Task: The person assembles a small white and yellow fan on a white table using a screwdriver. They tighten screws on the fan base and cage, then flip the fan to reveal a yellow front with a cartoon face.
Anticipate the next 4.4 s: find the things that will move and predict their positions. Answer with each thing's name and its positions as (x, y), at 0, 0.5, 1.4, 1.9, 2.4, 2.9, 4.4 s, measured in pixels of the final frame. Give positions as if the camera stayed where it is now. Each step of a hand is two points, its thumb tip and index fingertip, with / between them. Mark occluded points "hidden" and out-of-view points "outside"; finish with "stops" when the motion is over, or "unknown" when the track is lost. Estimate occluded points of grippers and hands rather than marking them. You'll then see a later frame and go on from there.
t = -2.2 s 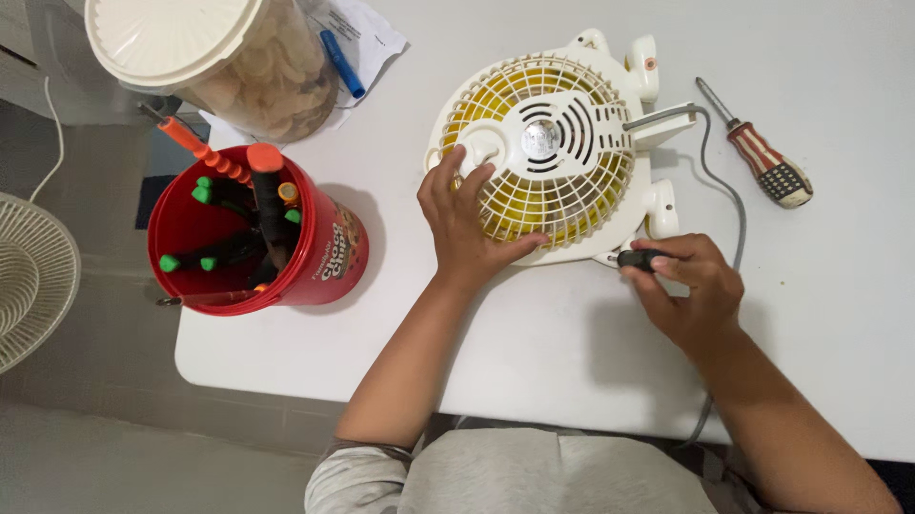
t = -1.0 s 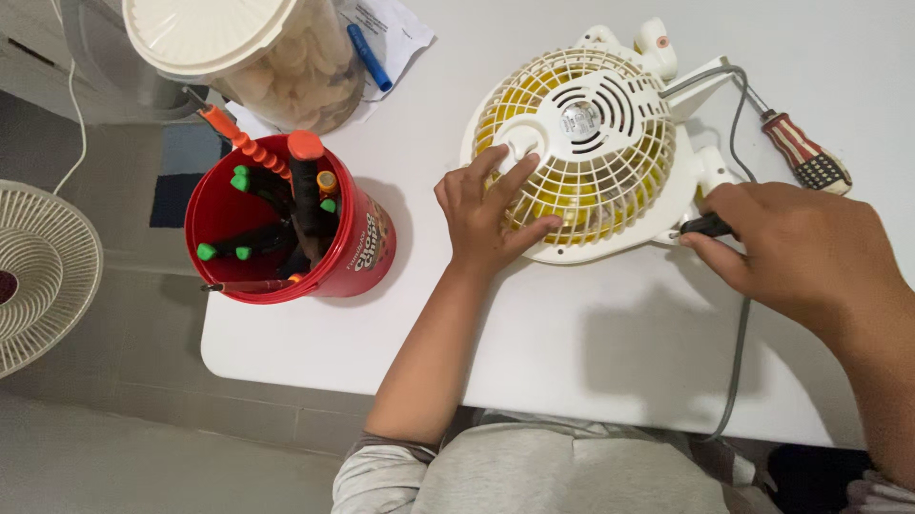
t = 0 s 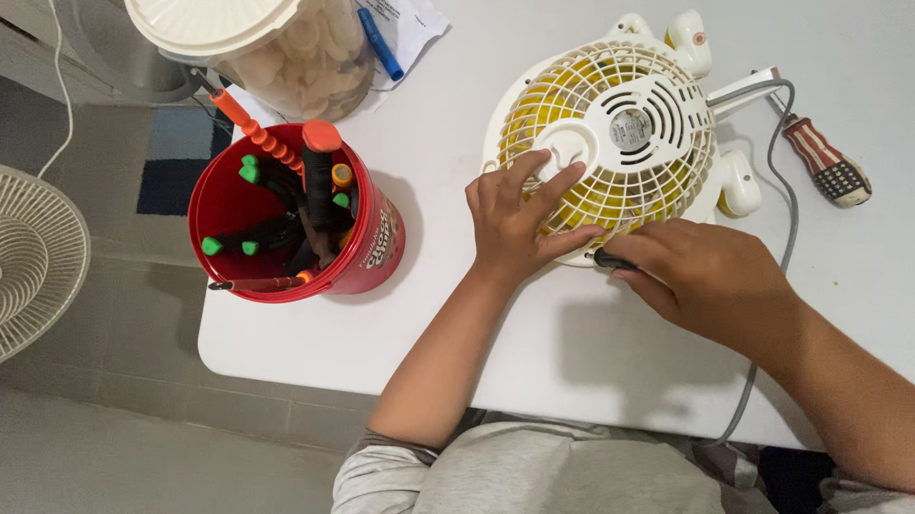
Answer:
small white and yellow fan: (605, 148) (607, 146) (603, 146) (611, 148) (620, 162) (626, 158) (598, 154)
black-handled screwdriver with yellow collar: (613, 258) (605, 258) hidden hidden (710, 219) (736, 313) (719, 267)
left hand: (603, 232)/(579, 169) (604, 236)/(579, 170) (598, 232)/(573, 168) (597, 228)/(577, 162) (570, 197)/(563, 155) (687, 335)/(659, 325) (530, 293)/(533, 274)
right hand: (618, 278)/(613, 245) (615, 281)/(627, 249) (623, 254)/(630, 247) (628, 259)/(623, 246) (705, 258)/(703, 204) (729, 338)/(718, 294) (714, 282)/(724, 245)

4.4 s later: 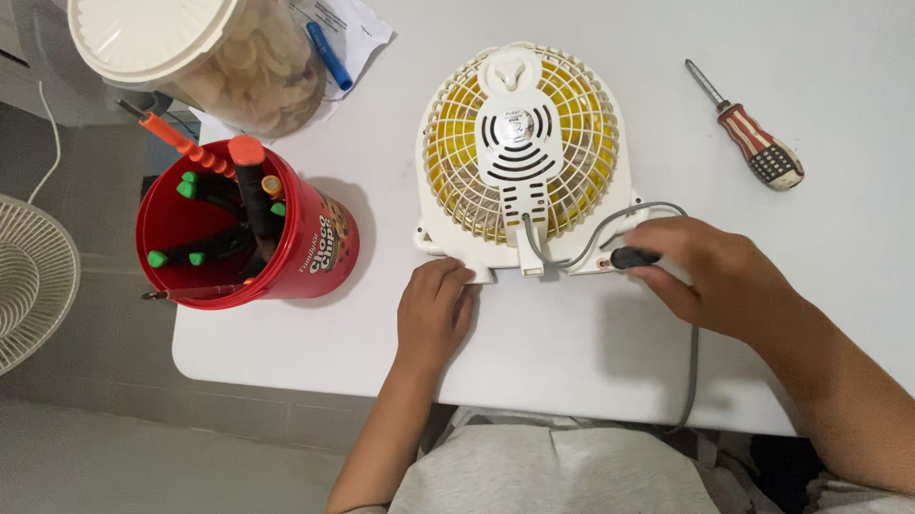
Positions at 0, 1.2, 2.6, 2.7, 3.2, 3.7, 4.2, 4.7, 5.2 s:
right hand: (630, 272)/(631, 236) (649, 246)/(628, 246) (602, 269)/(604, 250) (596, 273)/(605, 256) (610, 264)/(634, 252) (607, 266)/(633, 251) (605, 271)/(636, 252) stops

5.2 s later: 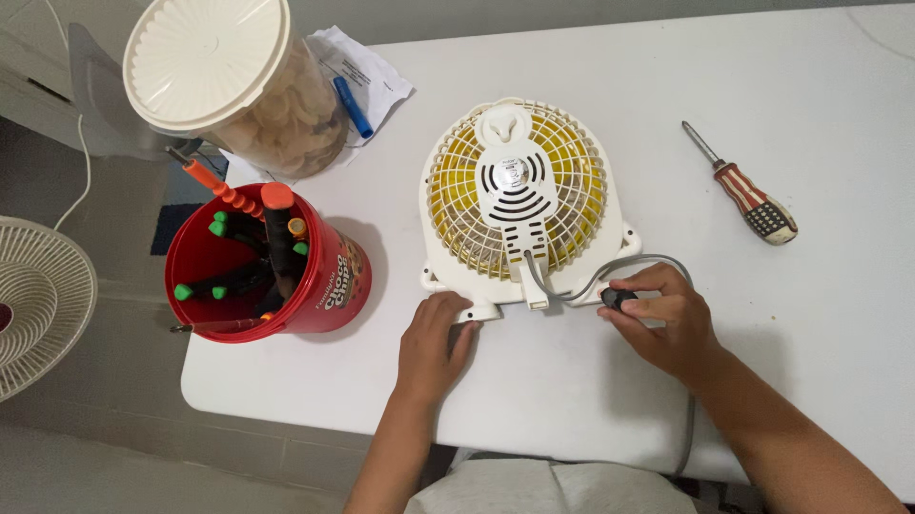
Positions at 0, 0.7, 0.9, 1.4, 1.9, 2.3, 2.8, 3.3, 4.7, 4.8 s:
black-handled screwdriver with yellow collar: (616, 297) (621, 290) (621, 290) (613, 289) (615, 287) (617, 290) (615, 289) (617, 290) (618, 281) (625, 276)
right hand: (601, 312)/(631, 301) (614, 307)/(638, 291) (604, 308)/(633, 289) (604, 302)/(629, 288) (603, 302)/(632, 286) (610, 303)/(629, 289) (611, 301)/(632, 286) (614, 303)/(630, 289) (606, 299)/(634, 280) (610, 293)/(640, 272)

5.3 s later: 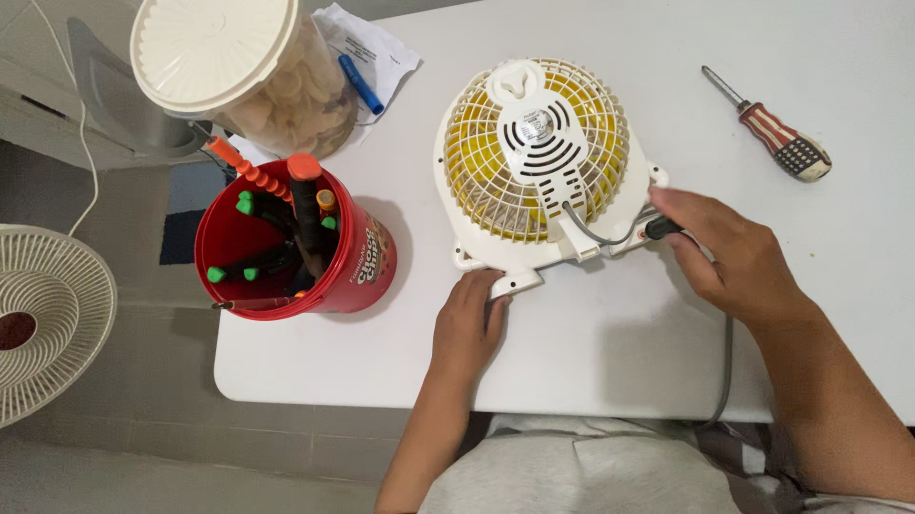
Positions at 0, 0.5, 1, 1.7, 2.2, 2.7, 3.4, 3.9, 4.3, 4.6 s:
small white and yellow fan: (538, 161) (538, 165) (537, 163) (544, 162) (544, 164) (542, 164) (550, 164) (556, 162) (557, 160) (563, 166)
black-handled screwdriver with yellow collar: (661, 227) (663, 232) (669, 227) (669, 237) (668, 236) (668, 235) (659, 242) (663, 242) (655, 254) (656, 256)
left hand: (505, 300)/(498, 274) (506, 303)/(498, 278) (506, 302)/(497, 277) (505, 300)/(499, 275) (505, 300)/(497, 276) (501, 300)/(498, 274) (535, 292)/(519, 260) (583, 273)/(593, 249) (590, 279)/(572, 264) (587, 278)/(567, 272)
right hand: (669, 240)/(663, 204) (662, 249)/(659, 206) (655, 237)/(667, 206) (663, 252)/(675, 225) (664, 267)/(649, 233) (667, 261)/(659, 211) (660, 247)/(664, 234) (676, 250)/(672, 231) (644, 266)/(667, 246) (649, 267)/(672, 251)

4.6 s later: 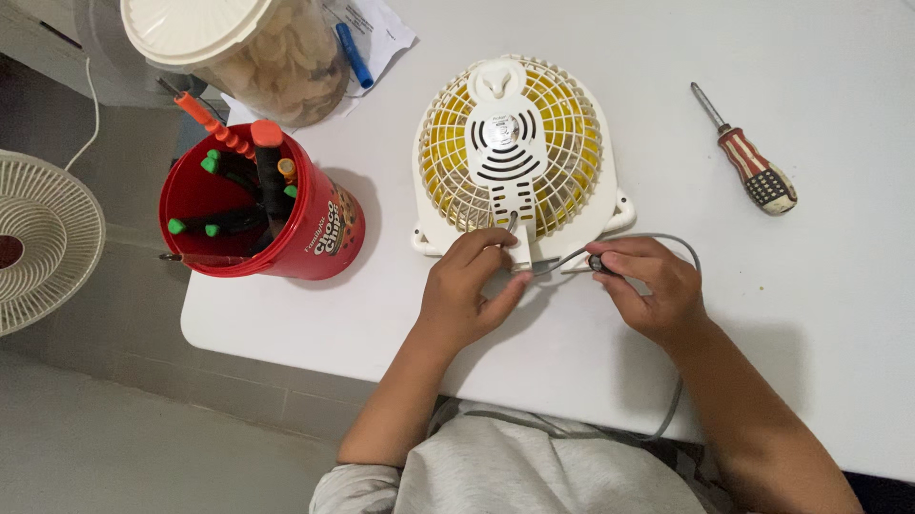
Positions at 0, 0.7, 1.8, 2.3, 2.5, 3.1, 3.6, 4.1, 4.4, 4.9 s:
small white and yellow fan: (513, 160) (518, 158) (546, 155) (602, 163) (608, 171) (608, 169) (608, 185) (601, 182) stops
black-handled screwdriver with yellow collar: (599, 263) (597, 263) (589, 277) (537, 273) (511, 277) (497, 283) (479, 280) (460, 277) (448, 275) (441, 269)
left hand: (525, 276)/(505, 268) (518, 270)/(524, 256) (523, 266)/(519, 251) (505, 229)/(502, 221) (485, 223)/(484, 211) (529, 317)/(507, 262) (490, 314)/(482, 257) (485, 314)/(478, 256) (486, 312)/(476, 256) (485, 313)/(477, 245)
right hand: (594, 272)/(611, 260) (590, 279)/(613, 262) (578, 288)/(596, 281) (544, 297)/(540, 282) (508, 292)/(506, 272) (488, 299)/(504, 267) (478, 285)/(448, 261) (464, 279)/(434, 260) (445, 294)/(423, 263) (450, 293)/(413, 258)

